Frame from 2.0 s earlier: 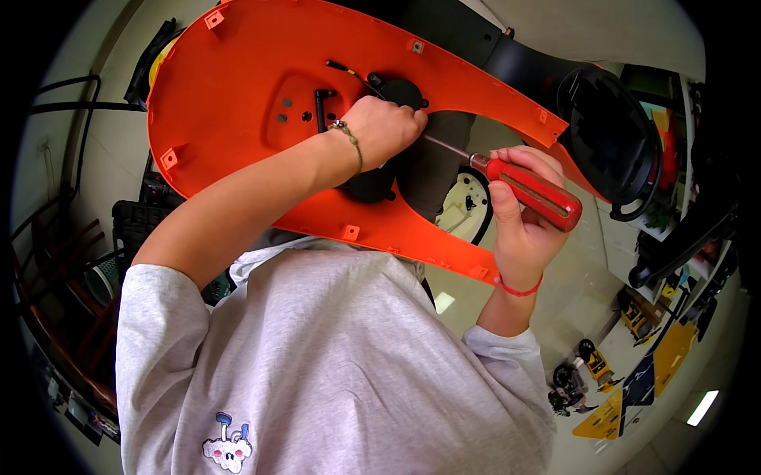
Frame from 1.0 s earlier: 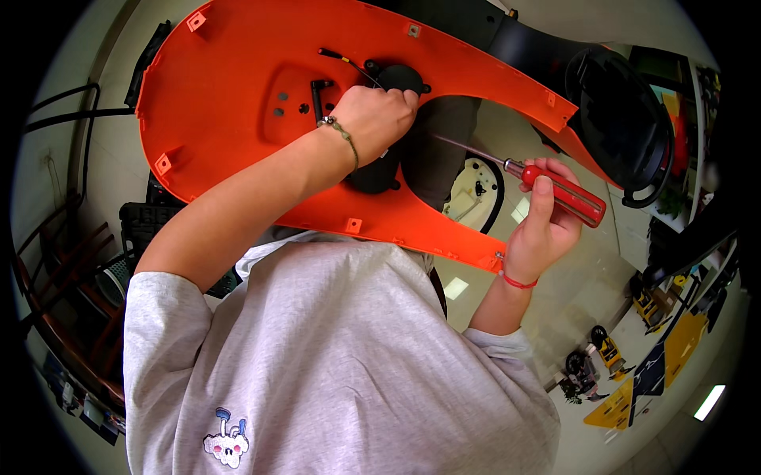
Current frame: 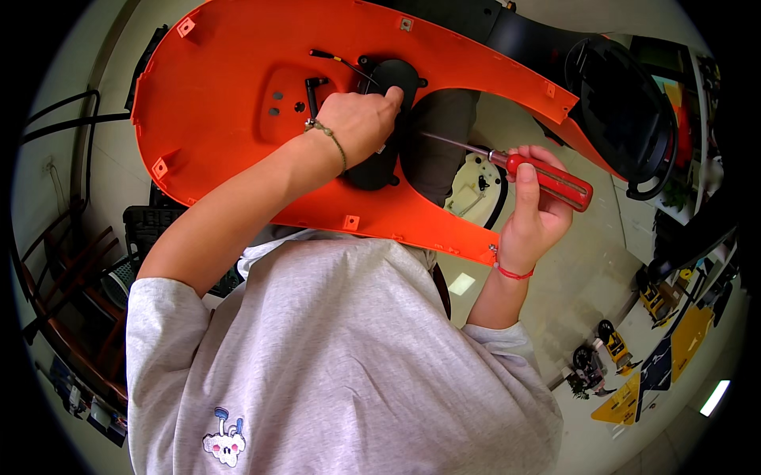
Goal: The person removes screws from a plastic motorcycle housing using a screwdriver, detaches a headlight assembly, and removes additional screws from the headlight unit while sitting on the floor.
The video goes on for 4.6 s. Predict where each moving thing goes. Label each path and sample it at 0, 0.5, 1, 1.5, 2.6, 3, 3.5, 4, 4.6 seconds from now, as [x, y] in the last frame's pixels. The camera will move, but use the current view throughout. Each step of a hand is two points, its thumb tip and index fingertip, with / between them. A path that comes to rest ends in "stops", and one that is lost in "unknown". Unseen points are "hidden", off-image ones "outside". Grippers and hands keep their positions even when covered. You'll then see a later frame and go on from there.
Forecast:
red-handled screwdriver: [523, 167] [524, 165] [519, 160] [455, 116] [435, 118] stops
handful of small metal screws: hidden hidden [359, 127] [275, 111] hidden hidden hidden hidden hidden
left hand: [391, 117]/[380, 108] [385, 110]/[375, 109] [373, 113]/[390, 131] [279, 85]/[303, 79] [283, 118]/[302, 121] [320, 173]/[319, 171] [323, 184]/[315, 186] [324, 189]/[322, 187] [329, 199]/[329, 195]
right hand: [517, 165]/[529, 152] [520, 163]/[531, 145] [515, 152]/[528, 132] [437, 107]/[460, 113] [361, 142]/[413, 109] [350, 136]/[416, 106] [352, 137]/[416, 106] [368, 136]/[420, 107] [382, 153]/[423, 107]

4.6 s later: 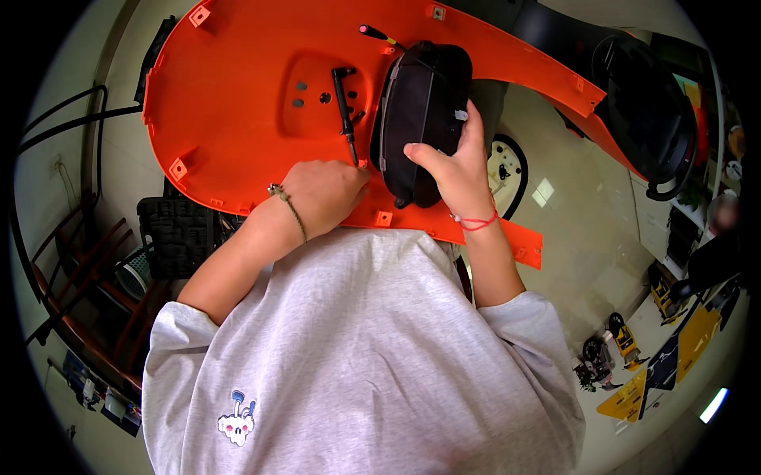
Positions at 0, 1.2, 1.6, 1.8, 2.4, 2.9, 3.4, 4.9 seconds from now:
oval headlight with black back: [422, 123] [482, 172] [515, 171] [516, 170] [490, 181] [480, 185] [478, 182] [472, 186]
left hand: [357, 192]/[357, 187] [397, 161]/[403, 172] [405, 137]/[414, 151] [406, 137]/[419, 151] [386, 119]/[386, 151] [378, 109]/[381, 128] [370, 102]/[375, 117] [412, 139]/[391, 87]
right hand: [415, 146]/[455, 99] [533, 166]/[481, 139] [518, 165]/[442, 146] [518, 167]/[443, 148] [511, 159]/[447, 148] [499, 161]/[449, 150] [484, 162]/[435, 154] [495, 178]/[431, 177]

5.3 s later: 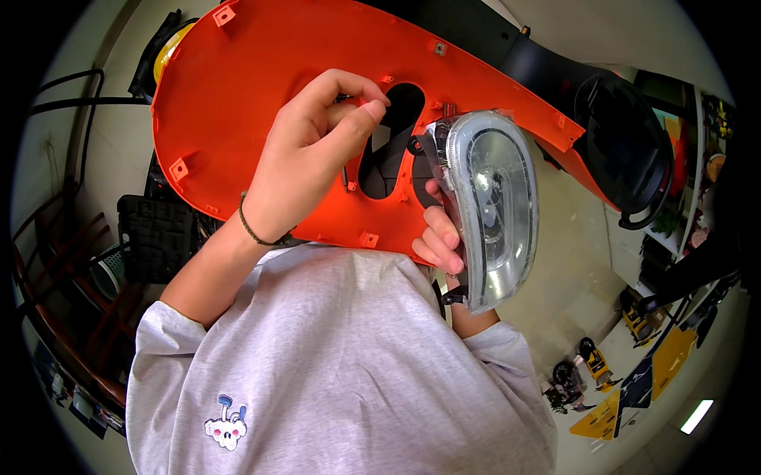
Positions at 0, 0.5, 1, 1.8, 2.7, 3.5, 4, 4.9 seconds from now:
oval headlight with black back: [485, 208] [482, 202] [479, 190] [392, 159] [404, 158] [409, 177] [411, 178] [393, 128]
left hand: [379, 111]/[385, 103] [415, 145]/[424, 119] [367, 129]/[382, 129] [384, 158]/[360, 128] [400, 144]/[384, 129] [402, 179]/[381, 140] [403, 184]/[380, 143] [386, 108]/[376, 111]
right hand: [498, 203]/[426, 183] [495, 199]/[423, 172] [536, 182]/[473, 148] [397, 201]/[445, 143] [396, 207]/[445, 138] [499, 147]/[486, 134] [491, 144]/[484, 133] [485, 167]/[472, 162]

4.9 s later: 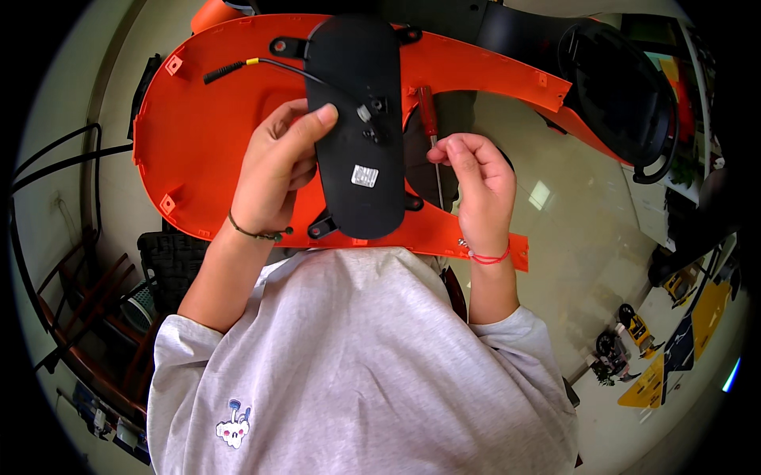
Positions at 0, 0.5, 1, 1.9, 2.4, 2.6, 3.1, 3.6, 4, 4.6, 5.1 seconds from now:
oval headlight with black back: [357, 126] [354, 108] [462, 141] [388, 143] [389, 136] stops
handful of small metal screws: hidden hidden hidden [243, 143] [247, 144] [245, 145] [247, 146] [247, 147] [246, 149] [248, 150] [257, 159]
left hand: [330, 110]/[331, 114] [321, 85]/[326, 101] [345, 108]/[366, 100] [230, 123]/[250, 105] [232, 126]/[254, 108] [228, 126]/[251, 110] [230, 127]/[251, 109] [229, 128]/[250, 112] [228, 128]/[249, 112] [231, 129]/[251, 114] [250, 133]/[271, 123]
right hand: [455, 143]/[442, 141] [405, 189]/[421, 131] [459, 170]/[458, 134] [367, 162]/[410, 136] [358, 153]/[413, 130] [357, 154]/[418, 121] [357, 151]/[421, 121] [423, 137]/[442, 122] [437, 138]/[451, 125] [392, 138]/[410, 128] [380, 153]/[386, 145]

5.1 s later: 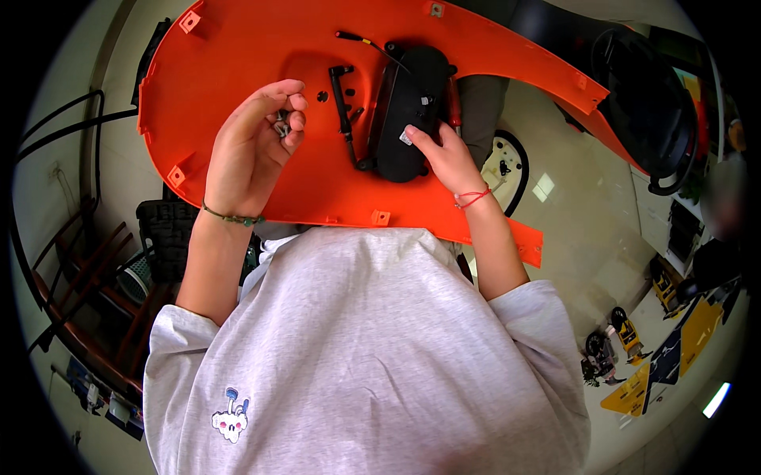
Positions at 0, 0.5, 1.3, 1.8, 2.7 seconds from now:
left hand: [276, 95]/[299, 87] [286, 100]/[310, 95] [284, 104]/[307, 102] [277, 106]/[299, 102] [277, 113]/[297, 108]
right hand: [408, 130]/[413, 122] [408, 126]/[410, 114] [409, 121]/[409, 108] [434, 69]/[422, 67] [456, 69]/[441, 62]

